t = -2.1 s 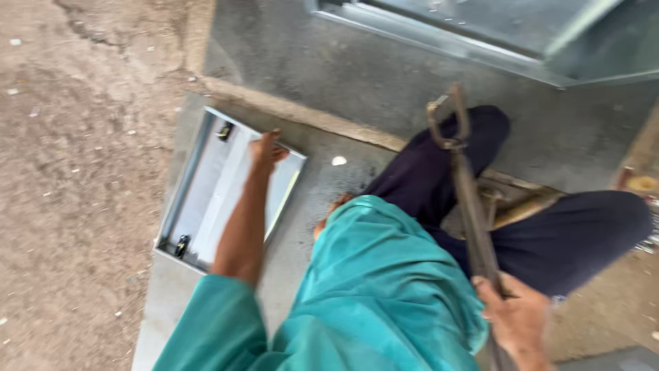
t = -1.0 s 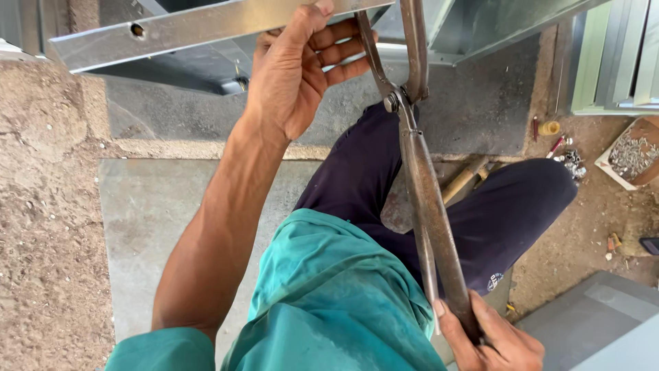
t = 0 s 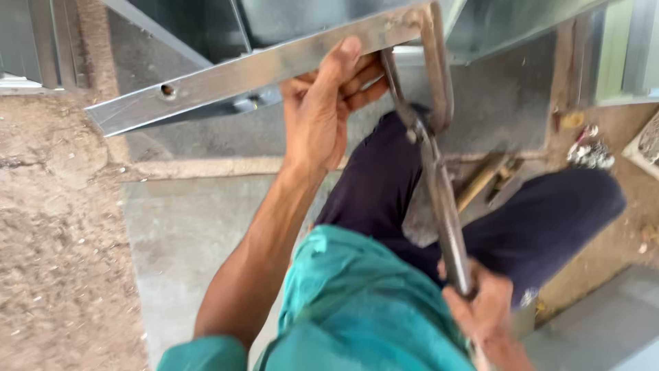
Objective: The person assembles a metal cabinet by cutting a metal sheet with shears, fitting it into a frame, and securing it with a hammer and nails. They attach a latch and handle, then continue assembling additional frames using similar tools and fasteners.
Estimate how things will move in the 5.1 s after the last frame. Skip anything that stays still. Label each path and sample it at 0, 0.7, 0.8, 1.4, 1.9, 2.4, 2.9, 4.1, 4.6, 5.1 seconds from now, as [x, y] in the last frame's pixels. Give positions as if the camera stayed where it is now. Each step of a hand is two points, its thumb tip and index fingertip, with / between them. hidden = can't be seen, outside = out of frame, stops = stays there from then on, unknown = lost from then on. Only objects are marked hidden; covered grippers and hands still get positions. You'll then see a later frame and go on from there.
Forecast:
metal door panel with latches: [263, 67] [349, 106] [344, 48] [489, 83] [479, 24] [461, 52] [421, 90] [501, 54] [504, 66] [505, 70]
long-handled iron shears: [438, 180] [457, 303] [457, 303] [407, 268] [459, 227] [443, 215] [396, 225] [461, 194] [457, 187] [446, 193]
left hand: [341, 53]/[364, 45] outside outside/[132, 58] [337, 76]/[361, 81] [342, 28]/[371, 32] [333, 43]/[362, 47] [331, 62]/[364, 55] [340, 45]/[360, 38] [346, 54]/[362, 49] [343, 68]/[365, 60]
right hand: [445, 284]/[444, 263] [461, 123]/[525, 78] [483, 45]/[533, 35] [385, 268]/[399, 267] [490, 330]/[515, 306] [473, 315]/[497, 290] [411, 244]/[418, 219] [499, 351]/[519, 324] [476, 323]/[498, 302] [457, 320]/[462, 275]

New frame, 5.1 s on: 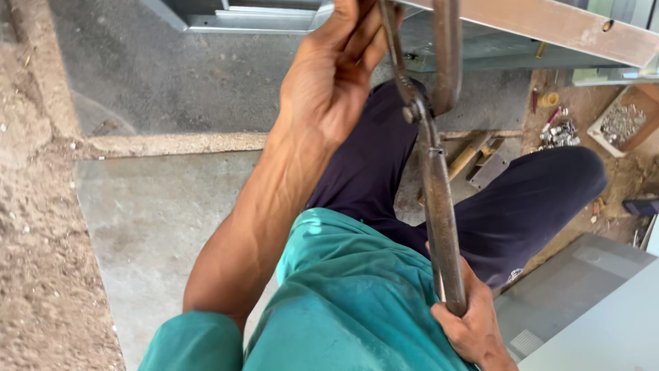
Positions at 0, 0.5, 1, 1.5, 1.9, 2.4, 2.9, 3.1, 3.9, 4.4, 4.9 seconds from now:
metal door panel with latches: [525, 29] [470, 21] outside outside outside outside outside outside hidden hidden hidden
long-handled iron shears: [435, 170] [421, 197] [474, 219] [517, 159] stops
sheet metal cabinet body: [273, 12] [273, 12] [273, 12] [273, 12] [273, 12] [273, 12] outside outside outside stops
left hand: [339, 15]/[363, 9] [348, 8]/outside outside outside outside outside outside outside [246, 61]/outside [253, 12]/outside [608, 270]/[628, 250]
right hand: [440, 298]/[446, 254] [494, 355]/[498, 329] [461, 260]/[456, 260] [459, 41]/[492, 20] outside/[442, 1] [479, 4]/[497, 15] [540, 21]/outside [419, 38]/[475, 1] outside [452, 58]/[454, 46] outside

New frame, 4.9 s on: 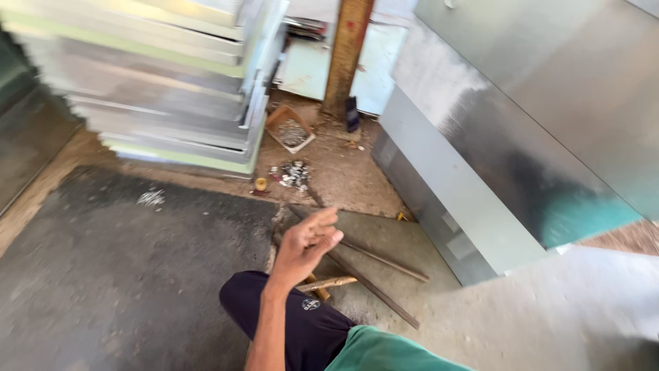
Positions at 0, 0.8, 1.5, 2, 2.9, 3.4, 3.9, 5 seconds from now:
sheet metal cabinet body: [566, 93] [257, 86] outside outside outside outside outside outside
left hand: [338, 237]/[332, 211] [377, 16]/outside outside outside outside outside outside outside
right hand: outside [253, 109]/[286, 101] unknown

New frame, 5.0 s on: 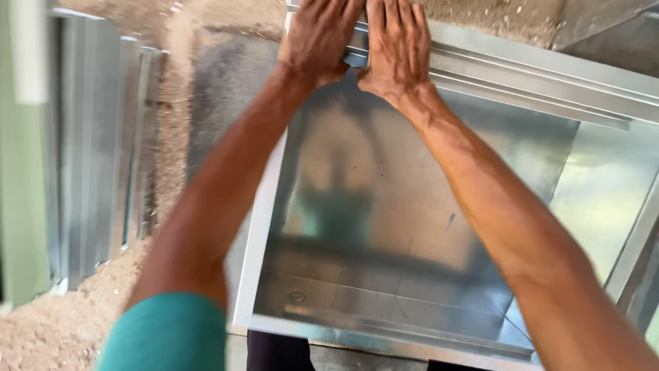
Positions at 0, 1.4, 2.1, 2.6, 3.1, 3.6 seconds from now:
sheet metal cabinet body: [443, 201] outside stops
left hand: [344, 67]/outside outside outside outside outside outside
right hand: [357, 67]/outside outside outside outside outside outside

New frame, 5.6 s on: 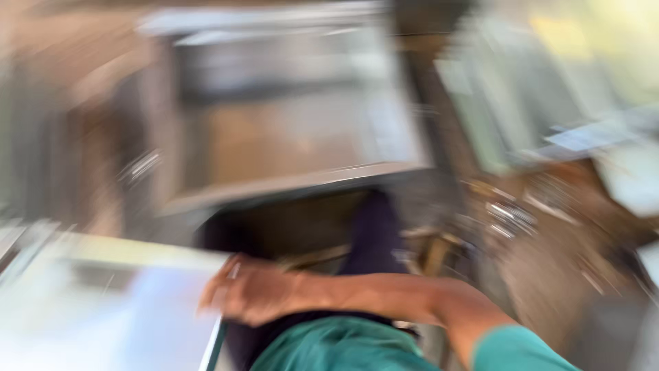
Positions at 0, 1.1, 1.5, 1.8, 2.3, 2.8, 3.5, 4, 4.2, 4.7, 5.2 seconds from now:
sheet metal cabinet body: [288, 108] [288, 108] [288, 108] [288, 108] [288, 108] [301, 108] [300, 119] [310, 116] [301, 113] [284, 106] [292, 91]
metal door panel with latches: [108, 309] outside stops
metal door panel with latches: hidden outside [153, 66] [285, 106] [261, 104] [233, 113] [329, 125] [303, 113] [234, 107] [231, 118] [229, 97]
left hand: outside/[76, 365] [46, 158]/[65, 133] [233, 174]/[223, 145] [238, 143]/[234, 128] [184, 148]/[160, 128] [174, 171]/[150, 151] [182, 53]/[204, 55] [170, 96]/[151, 85] [176, 176]/[159, 163] [189, 178]/[171, 160] [228, 175]/[216, 164]
right hand: [232, 305]/[210, 306] outside [346, 107]/[364, 88] [343, 114]/[345, 131] [308, 123]/[314, 138] [289, 125]/[296, 145] [377, 135]/[378, 155] [343, 130]/[346, 137] [287, 126]/[294, 123] [275, 134]/[287, 136] [272, 129]/[279, 144]

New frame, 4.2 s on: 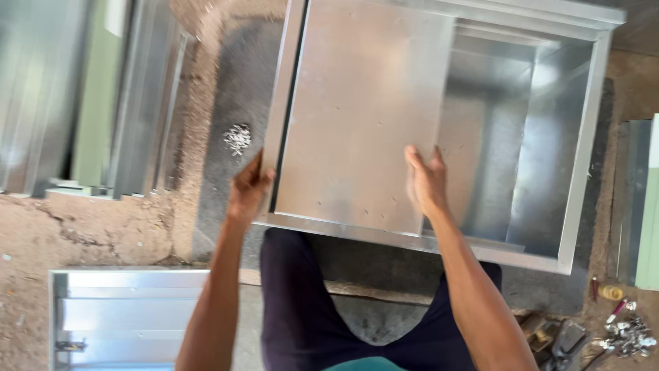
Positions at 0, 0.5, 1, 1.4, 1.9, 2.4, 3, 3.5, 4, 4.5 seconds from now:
sheet metal cabinet body: [432, 129] [432, 147] [472, 172] [472, 172] [472, 172] [421, 207] [357, 181] [387, 167] [414, 151] [408, 174]
metal door panel with latches: [364, 115] [359, 137] [374, 127] [444, 160] [467, 177] [467, 177] [467, 177] [467, 177] [383, 121] [365, 129]
small wooden-handled hammer: outside outside outside outside [492, 358] [510, 341] [307, 253] [508, 164] [466, 162] [461, 197]
left hand: [276, 169]/[261, 145] [288, 179]/[276, 154] [330, 190]/[321, 173] [343, 181]/[336, 184] [350, 175]/[348, 178] [303, 145]/[271, 115] [301, 145]/[287, 108] [302, 144]/[280, 107] [294, 143]/[277, 111] [291, 163]/[275, 132]
right hand: [414, 151]/[421, 143] [399, 162]/[409, 160] [399, 157]/[395, 166] [518, 199]/[511, 209] [469, 336]/[476, 323] [491, 326]/[508, 300] [335, 252]/[304, 249] [506, 171]/[521, 171] [445, 161]/[463, 161] [457, 188]/[465, 192]

